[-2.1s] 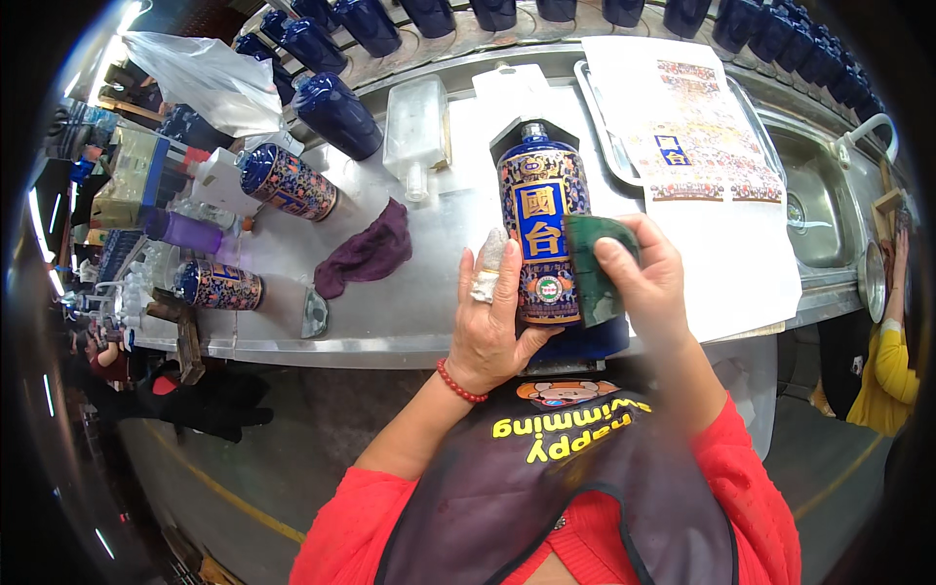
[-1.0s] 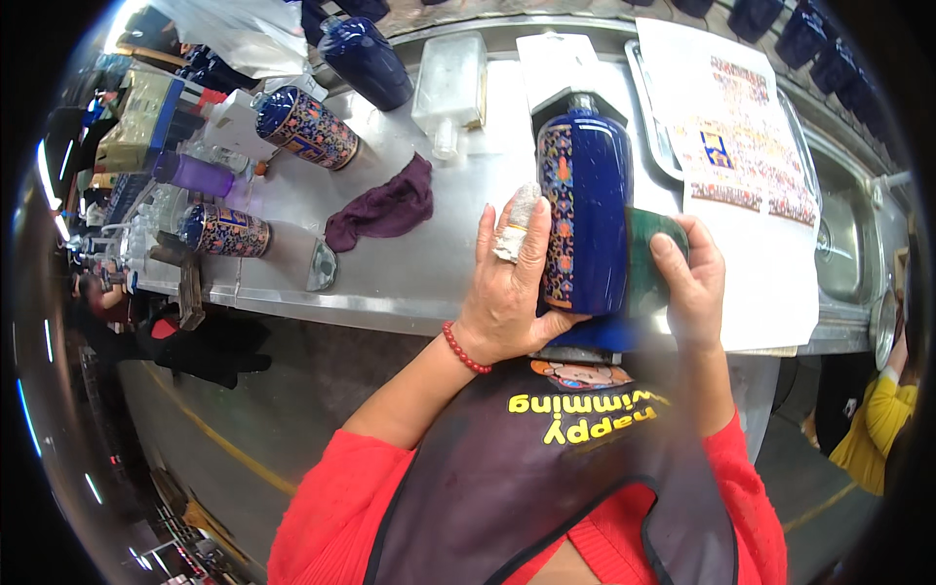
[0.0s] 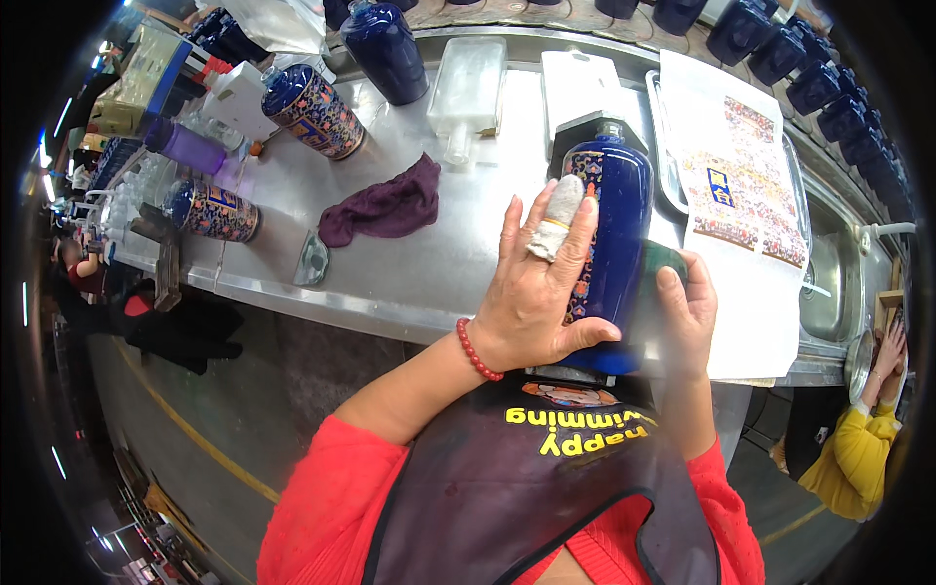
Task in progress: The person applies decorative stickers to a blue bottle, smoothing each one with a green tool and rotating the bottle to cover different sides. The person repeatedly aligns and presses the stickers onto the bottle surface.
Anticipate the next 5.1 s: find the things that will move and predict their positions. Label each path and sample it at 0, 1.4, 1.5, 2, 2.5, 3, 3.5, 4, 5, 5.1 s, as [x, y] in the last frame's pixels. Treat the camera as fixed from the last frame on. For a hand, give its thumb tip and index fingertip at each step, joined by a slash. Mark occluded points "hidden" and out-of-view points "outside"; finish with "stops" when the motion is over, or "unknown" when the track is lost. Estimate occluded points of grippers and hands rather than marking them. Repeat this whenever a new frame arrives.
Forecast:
blue bottle with ornate decals: [605, 231] [584, 237] [584, 237] [574, 247] [566, 245] [558, 238] [563, 236] [575, 234] [592, 231] [591, 229]
floral decal with gold characters: [750, 129] [750, 129] [750, 129] [755, 140] [777, 128] [834, 176] [810, 251] [864, 239] [854, 223] [852, 237]
left hand: [623, 343]/[591, 203] [580, 352]/[543, 241] [578, 355]/[541, 245] [560, 370]/[531, 259] [555, 363]/[518, 254] [545, 351]/[496, 242] [552, 350]/[503, 238] [562, 343]/[523, 230] [586, 333]/[545, 222] [586, 334]/[546, 221]
right hand: [661, 267]/[654, 258] [799, 181]/[787, 161] [790, 160]/[777, 141] [765, 125]/[786, 121] [795, 120]/[801, 121] [861, 176]/[858, 191] [822, 264]/[826, 268] [880, 245]/[878, 260] [868, 203]/[872, 207] [864, 195]/[867, 197]

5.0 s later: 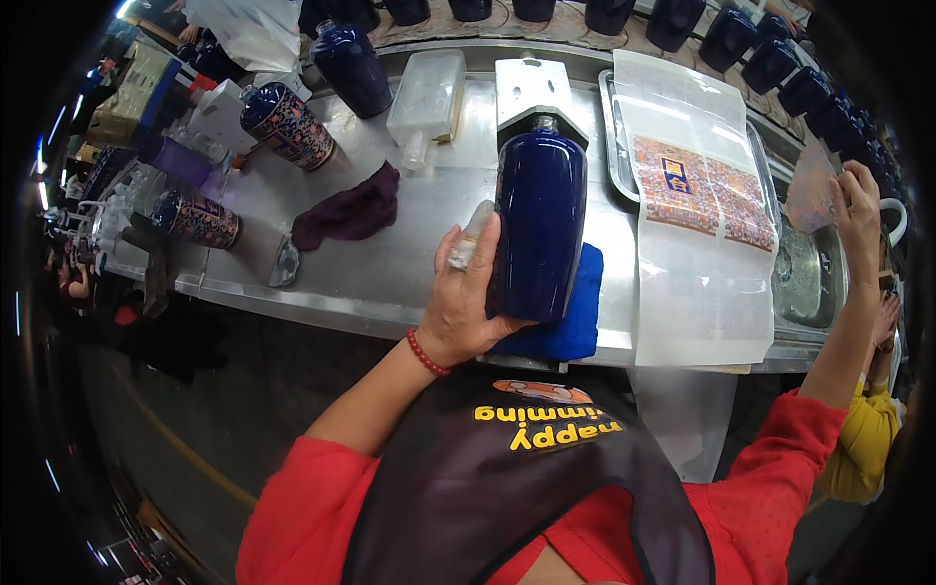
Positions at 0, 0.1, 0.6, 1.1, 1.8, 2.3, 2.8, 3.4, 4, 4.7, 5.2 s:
green scraper: hidden hidden [793, 157] [703, 245] hidden hidden hidden hidden hidden hidden hidden
floral decal with gold characters: [812, 187] [798, 187] [655, 238] [571, 273] [545, 239] [545, 237] [545, 228] [545, 228] [558, 227] [558, 221] [564, 226]
left hand: [537, 321]/[488, 214] [537, 322]/[489, 213] [512, 189]/[574, 130] [524, 232]/[518, 239] [506, 166]/[512, 174] [507, 149]/[510, 163] [537, 298]/[540, 205] [526, 338]/[496, 206] [544, 337]/[516, 236] [564, 320]/[554, 237] [566, 321]/[556, 233]
right hand: [836, 177]/[842, 181] [827, 164]/[832, 166] [743, 210]/[744, 196] [649, 239]/[660, 233] [589, 170]/[595, 181] [593, 161]/[595, 173] [558, 287]/[566, 217] [573, 288]/[593, 208] [584, 255]/[599, 182] [571, 252]/[588, 171] [577, 252]/[598, 174]

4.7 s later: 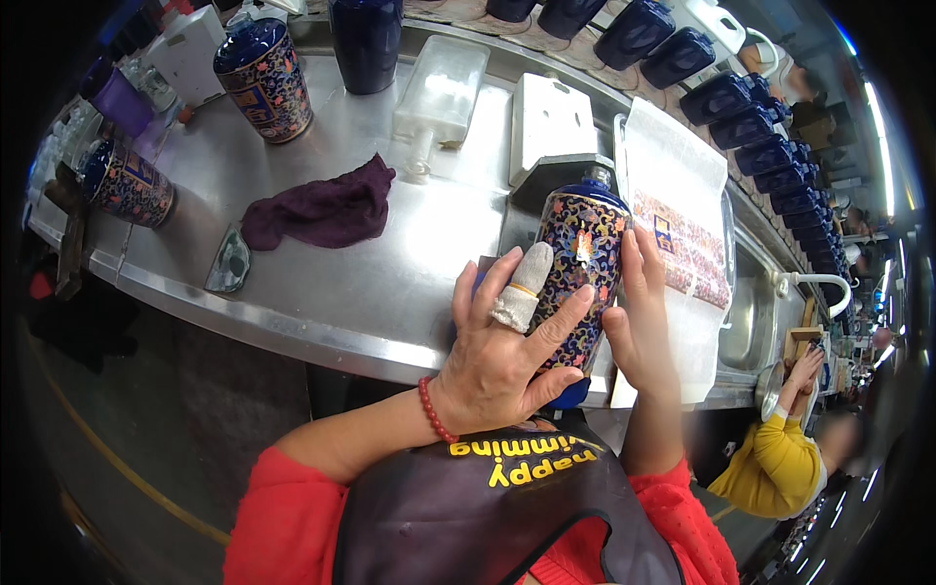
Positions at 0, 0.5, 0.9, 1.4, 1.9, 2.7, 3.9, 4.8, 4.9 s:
green scraper: hidden hidden hidden hidden hidden hidden [612, 323] [590, 293] [602, 181]
left hand: [580, 378]/[585, 296] [580, 377]/[589, 294] [576, 371]/[591, 290] [578, 369]/[589, 289] [582, 377]/[580, 286] [552, 344]/[543, 259] [558, 356]/[537, 254] [554, 360]/[520, 247] [557, 362]/[522, 249]
right hand: [600, 315]/[622, 231] [601, 313]/[625, 235] [598, 312]/[619, 235] [598, 312]/[619, 232] [602, 311]/[623, 232] [605, 303]/[620, 226] [586, 345]/[614, 268] [611, 309]/[614, 275] [614, 198]/[613, 176]

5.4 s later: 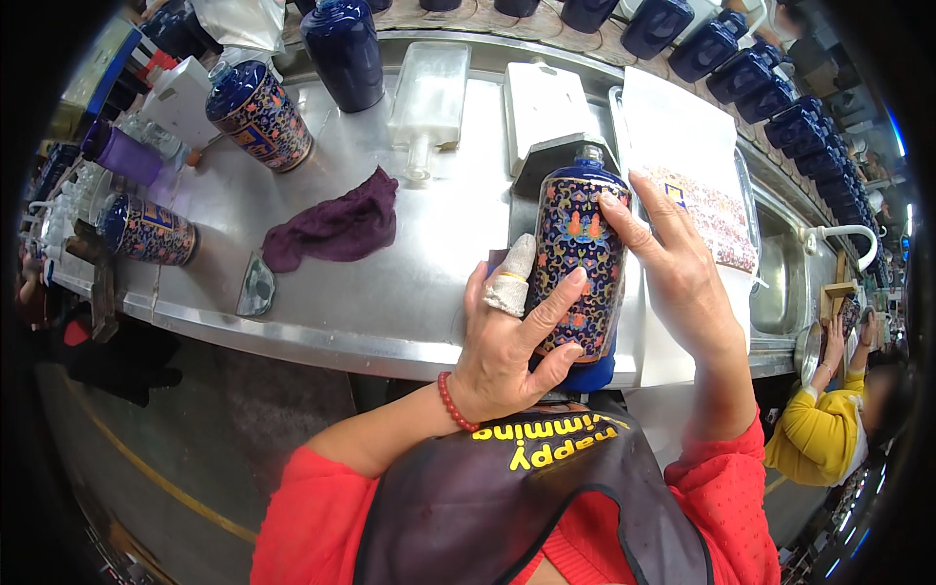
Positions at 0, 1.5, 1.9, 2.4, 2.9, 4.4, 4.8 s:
left hand: [575, 352]/[581, 279] [581, 252]/[570, 179] [581, 265]/[542, 176] [564, 268]/[512, 173] [571, 393]/[582, 308] [536, 376]/[559, 344] [550, 393]/[565, 349]
right hand: [647, 248]/[604, 200] [644, 243]/[603, 191] [649, 251]/[604, 202] [602, 216]/[597, 201] [685, 280]/[668, 272] [613, 359]/[580, 329] [626, 355]/[594, 321]

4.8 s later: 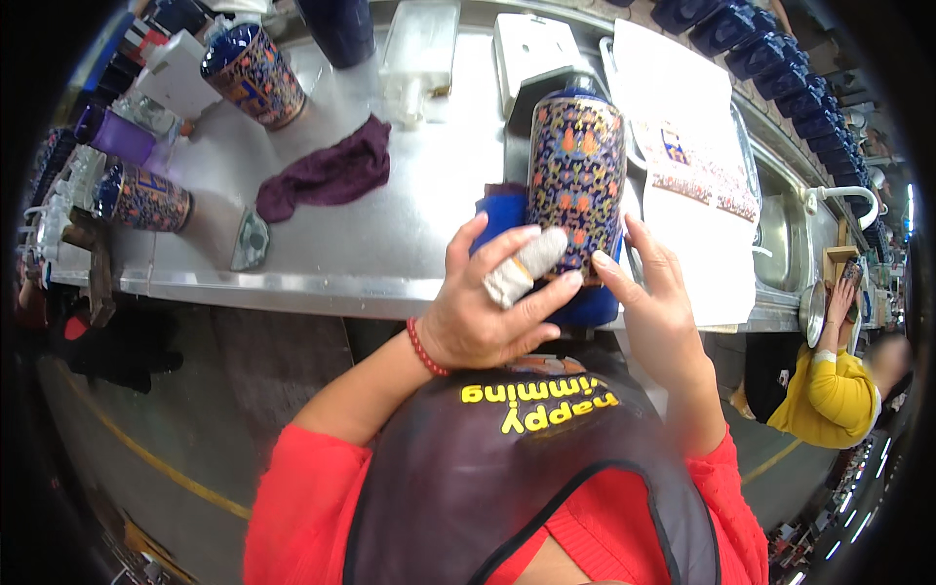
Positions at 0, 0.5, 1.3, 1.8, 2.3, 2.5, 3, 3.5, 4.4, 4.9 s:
left hand: [554, 327]/[567, 279] [564, 291]/[572, 201] [565, 185]/[541, 112] [568, 189]/[539, 108] [555, 279]/[540, 120] [553, 268]/[545, 135] [545, 282]/[542, 135] [546, 344]/[548, 277] [546, 340]/[553, 280] [547, 338]/[544, 270]
right hand: [630, 289]/[595, 248] [626, 193]/[631, 146] [615, 190]/[617, 136] [597, 274]/[624, 198] [576, 327]/[604, 258] [571, 326]/[592, 258] [586, 318]/[612, 252] [596, 310]/[625, 246] stops

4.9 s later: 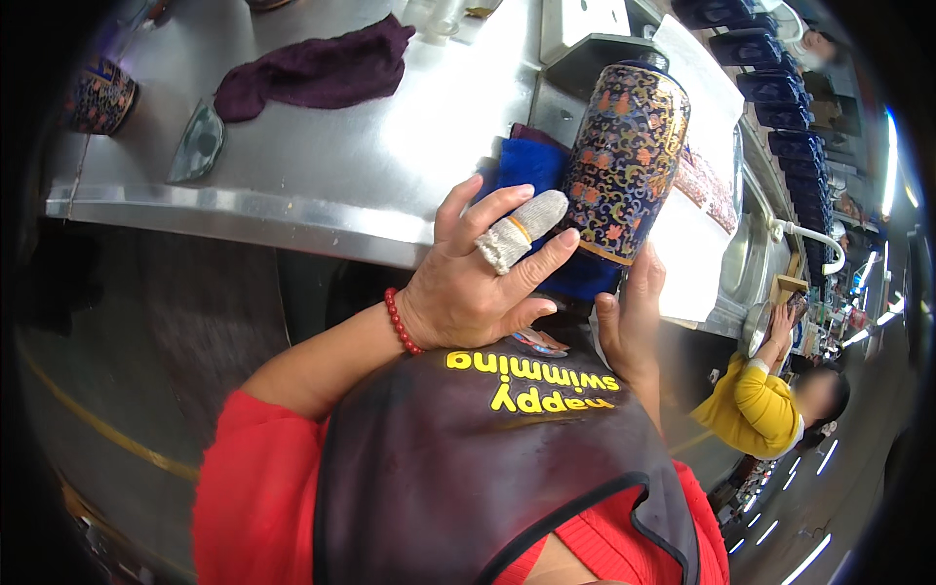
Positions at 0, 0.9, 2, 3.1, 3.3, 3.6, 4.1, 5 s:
floral decal with gold characters: [642, 168] [629, 174] [626, 176] [623, 169] [618, 169] [620, 169] [615, 167] [614, 164]
left hand: [554, 310]/[564, 237] [612, 215]/[620, 109] [624, 196]/[605, 65] [628, 208]/[611, 75] [621, 204]/[607, 72] [625, 214]/[617, 72] [612, 221]/[604, 72] [604, 214]/[581, 97]
right hand: [593, 290]/[640, 232] [615, 235]/[648, 164] [645, 176]/[653, 115] [571, 283]/[626, 208] [562, 278]/[620, 210] [559, 282]/[616, 216] [545, 292]/[608, 233] [614, 213]/[650, 147]

